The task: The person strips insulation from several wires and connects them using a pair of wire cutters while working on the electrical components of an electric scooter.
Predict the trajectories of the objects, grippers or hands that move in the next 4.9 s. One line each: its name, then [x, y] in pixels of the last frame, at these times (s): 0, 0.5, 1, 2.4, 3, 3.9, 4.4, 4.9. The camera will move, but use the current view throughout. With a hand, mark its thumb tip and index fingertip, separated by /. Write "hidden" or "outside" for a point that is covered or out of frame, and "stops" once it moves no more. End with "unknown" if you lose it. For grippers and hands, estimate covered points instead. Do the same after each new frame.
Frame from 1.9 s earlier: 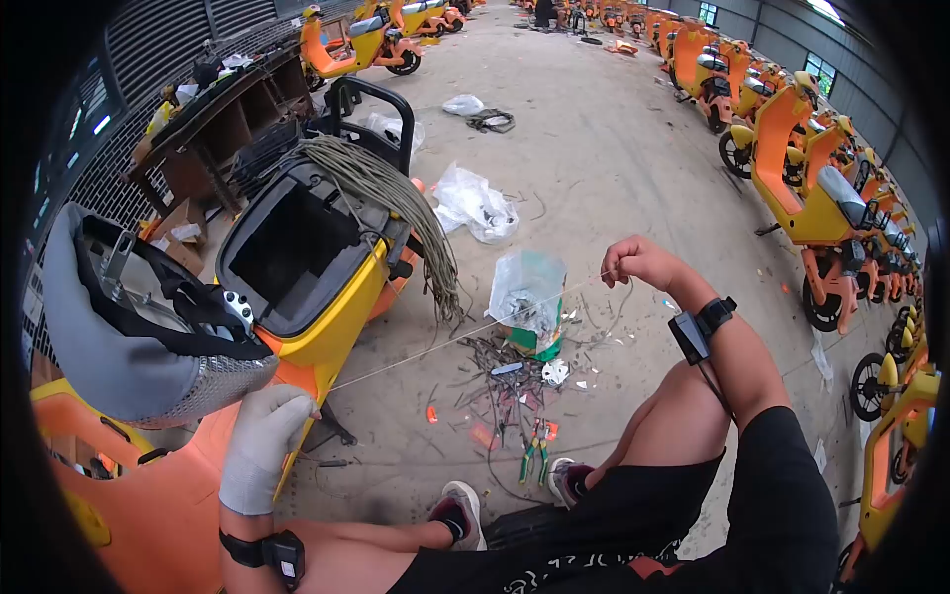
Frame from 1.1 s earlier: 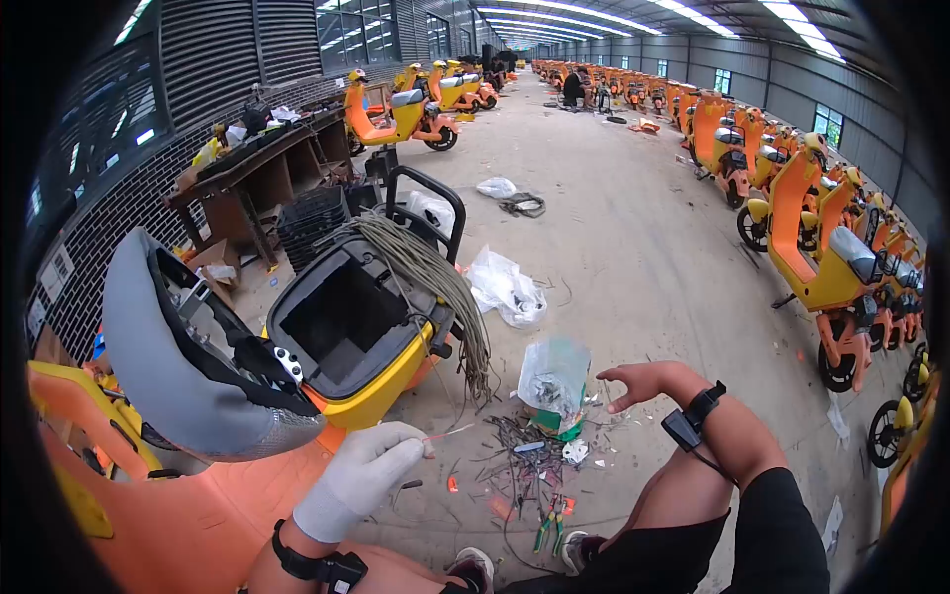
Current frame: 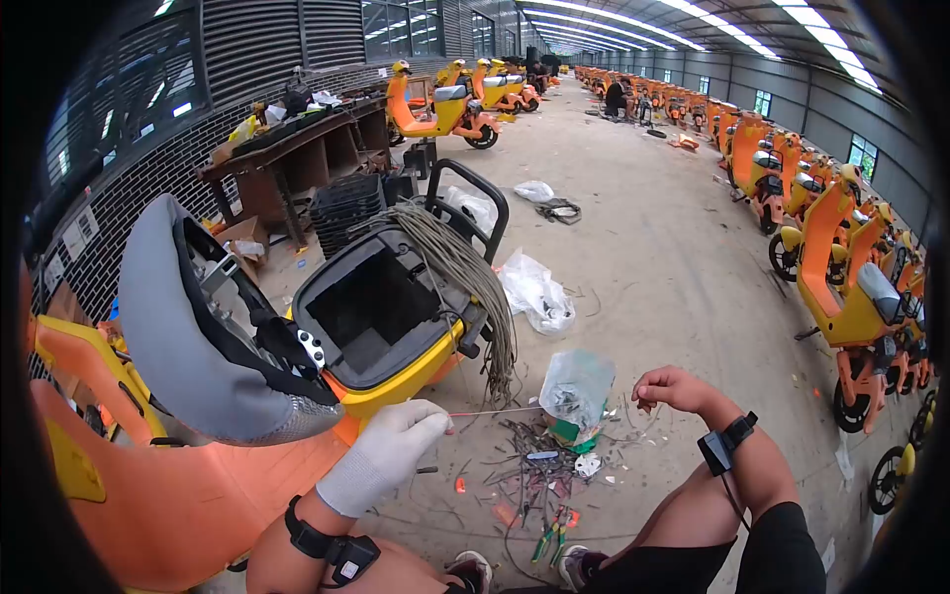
thin pale wire: [531, 408] [522, 425] [524, 415] [454, 411] [527, 405] [506, 370] [505, 373] [506, 387]
left hand: [444, 421]/[448, 432] [423, 434]/[428, 444] [421, 423]/[426, 440] [405, 420]/[413, 436] [513, 403]/[511, 417] [429, 356]/[437, 369] [420, 356]/[428, 368] [427, 392]/[425, 401]
right hand: [640, 391]/[635, 401] [645, 408]/[641, 413] [655, 394]/[655, 398] [650, 385]/[639, 398] [563, 442]/[520, 400] [613, 384]/[616, 392] [624, 397]/[620, 399] [639, 382]/[638, 386]

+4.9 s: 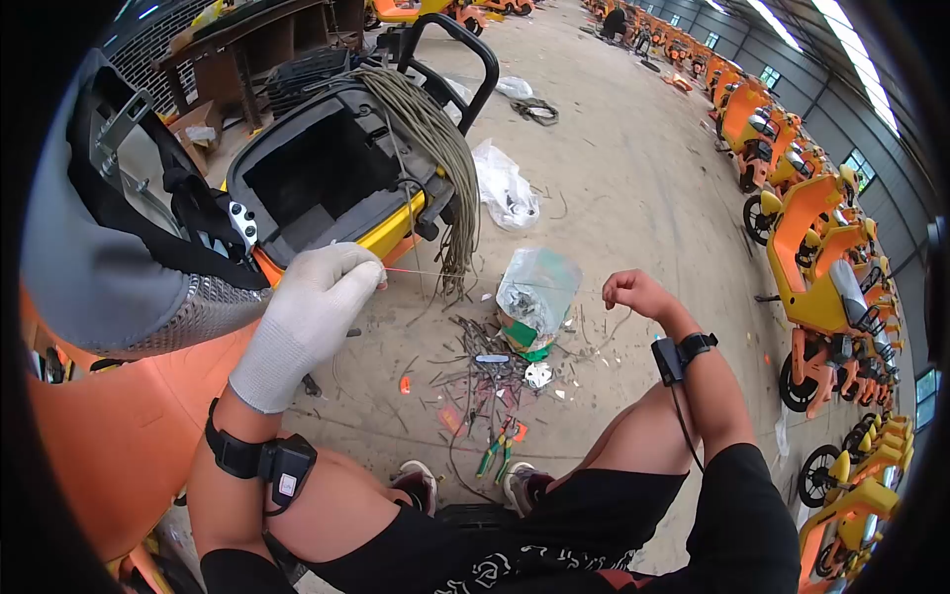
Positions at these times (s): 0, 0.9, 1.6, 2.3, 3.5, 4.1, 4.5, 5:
thin pale wire: [468, 278] [475, 294] [472, 298] [478, 308] stops
left hand: [375, 273]/[371, 286] [348, 291]/[350, 305] [353, 287]/[354, 302] [412, 307]/[405, 308] [470, 305]/[458, 307] [458, 304]/[445, 306] [448, 303]/[432, 307] [412, 305]/[403, 308]
right hand: [610, 296]/[607, 300] [626, 302]/[627, 307] [655, 324]/[654, 328] [603, 311]/[597, 311] [505, 306]/[485, 297] [508, 328]/[501, 328] [515, 327]/[511, 328] [558, 317]/[555, 318]

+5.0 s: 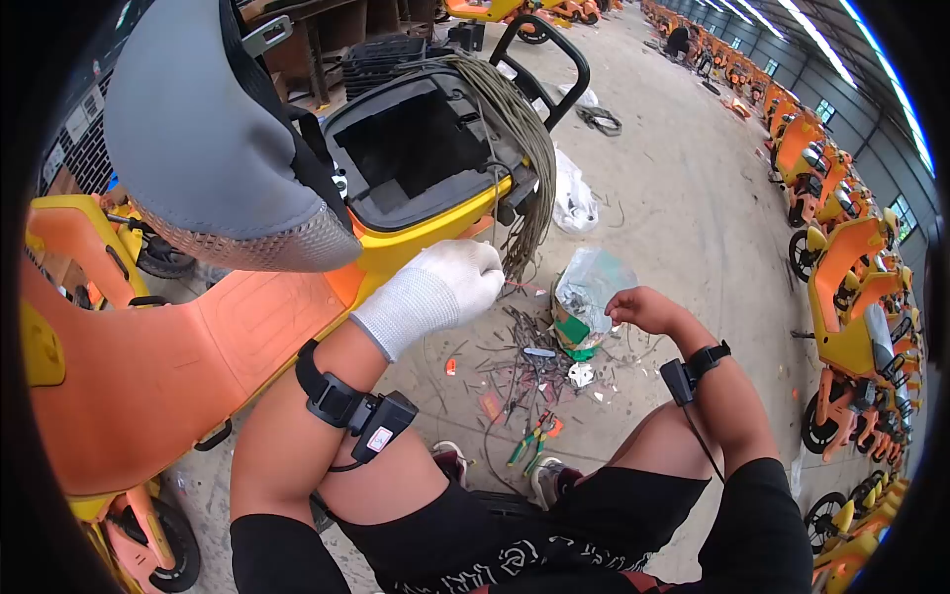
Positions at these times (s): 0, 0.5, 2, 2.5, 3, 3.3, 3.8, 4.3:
thin pale wire: [549, 294] [531, 336] [499, 280] [506, 279] hidden hidden hidden [601, 233]
green and yellow handled pliers: [531, 441] [531, 441] [534, 438] [538, 427] [701, 280] [570, 330] [620, 320] [785, 213]
left hand: [497, 276]/[484, 279] [437, 315]/[431, 318] [474, 275]/[487, 287] [486, 278]/[493, 281] [568, 235]/[566, 244] [597, 242]/[596, 250] [645, 271]/[641, 267] [591, 238]/[591, 247]
right hand: [615, 316]/[611, 317] [675, 352]/[667, 355] [521, 434]/[521, 443] [558, 409]/[558, 415] [727, 311]/[709, 326] [696, 349]/[685, 374] [701, 308]/[691, 318] [662, 341]/[648, 351]

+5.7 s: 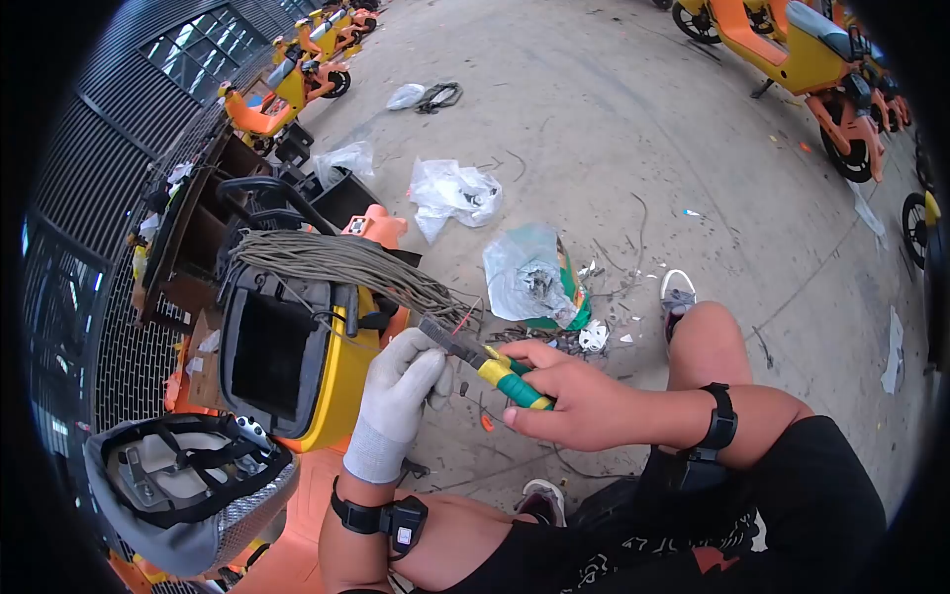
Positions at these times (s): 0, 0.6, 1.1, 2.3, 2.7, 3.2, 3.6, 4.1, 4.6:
thin pale wire: [460, 325] [469, 328] [472, 414] [460, 419] [453, 411] [455, 382] [461, 373] [455, 374] [472, 371]
green and yellow handled pliers: [490, 365] [501, 366] [515, 397] [536, 411] [546, 390] [578, 335] [617, 310] [645, 296] [672, 296]
left hand: [436, 353]/[449, 352] [456, 355]/[473, 362] [460, 400]/[483, 413] [452, 450]/[470, 460] [427, 461]/[444, 470] [389, 489]/[404, 497] [353, 506]/[367, 513] [315, 505]/[323, 523] [303, 506]/[305, 530]
right hand: [512, 423]/[536, 419] [524, 417]/[542, 416] [548, 430]/[545, 443] [571, 434]/[555, 457] [577, 407]/[538, 416] [605, 347]/[597, 383] [632, 318]/[635, 357] [651, 298]/[665, 338] [672, 301]/[674, 341]

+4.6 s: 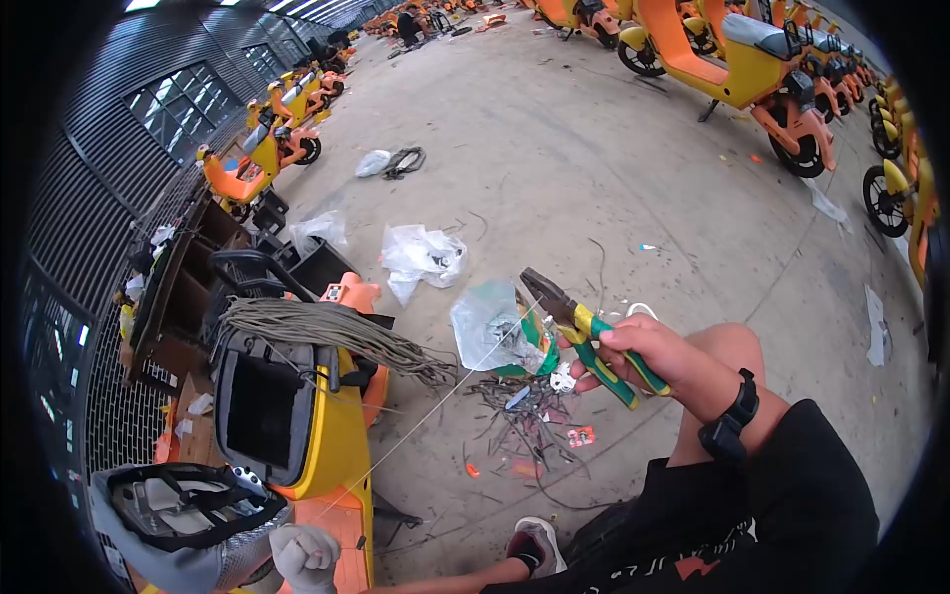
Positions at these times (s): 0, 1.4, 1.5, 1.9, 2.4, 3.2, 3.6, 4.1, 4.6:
thin pale wire: [432, 410] [402, 488] [397, 488] [448, 419] [443, 429] [386, 344] [390, 362] [437, 346] [428, 371]
green and yellow handled pliers: [585, 327] [583, 432] [586, 436] [592, 459] stops
left hand: [297, 539]/[301, 563] [366, 487]/[376, 484] [365, 484]/[377, 482] [376, 468]/[392, 474] [415, 435]/[429, 443] [271, 401]/[288, 407] [268, 416]/[285, 421] [352, 450]/[364, 459] [384, 460]/[379, 445]
right hand: [603, 332]/[611, 367] [590, 448]/[603, 441] [595, 457]/[606, 448] [498, 383]/[513, 390] [464, 421]/[477, 434] [497, 295]/[509, 308] [520, 293]/[524, 303] [533, 234]/[537, 242] [491, 294]/[489, 294]

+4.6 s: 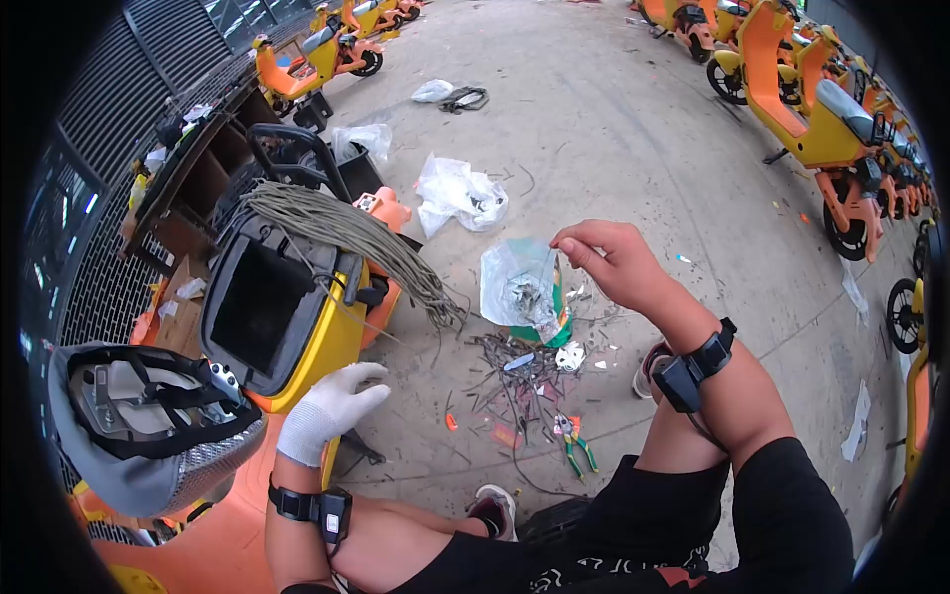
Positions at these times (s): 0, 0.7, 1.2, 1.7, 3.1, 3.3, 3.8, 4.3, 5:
thin pale wire: [468, 309] [533, 314] [521, 329] [513, 371] [487, 372] [479, 372] [471, 361] [475, 363] [485, 358]
left hand: [386, 392]/[381, 373] [525, 337]/[534, 328] [505, 342]/[514, 357] [511, 390]/[520, 413] [448, 383]/[439, 406] [420, 380]/[418, 413] [396, 365]/[384, 397] [454, 361]/[449, 388] [438, 342]/[410, 371]
right hand: [561, 248]/[555, 248] [532, 308]/[526, 303] [535, 332]/[522, 318] [530, 365]/[521, 359] [540, 364]/[535, 359] [550, 356]/[543, 352] [561, 343]/[547, 342] [505, 395]/[486, 360] [539, 370]/[544, 372]

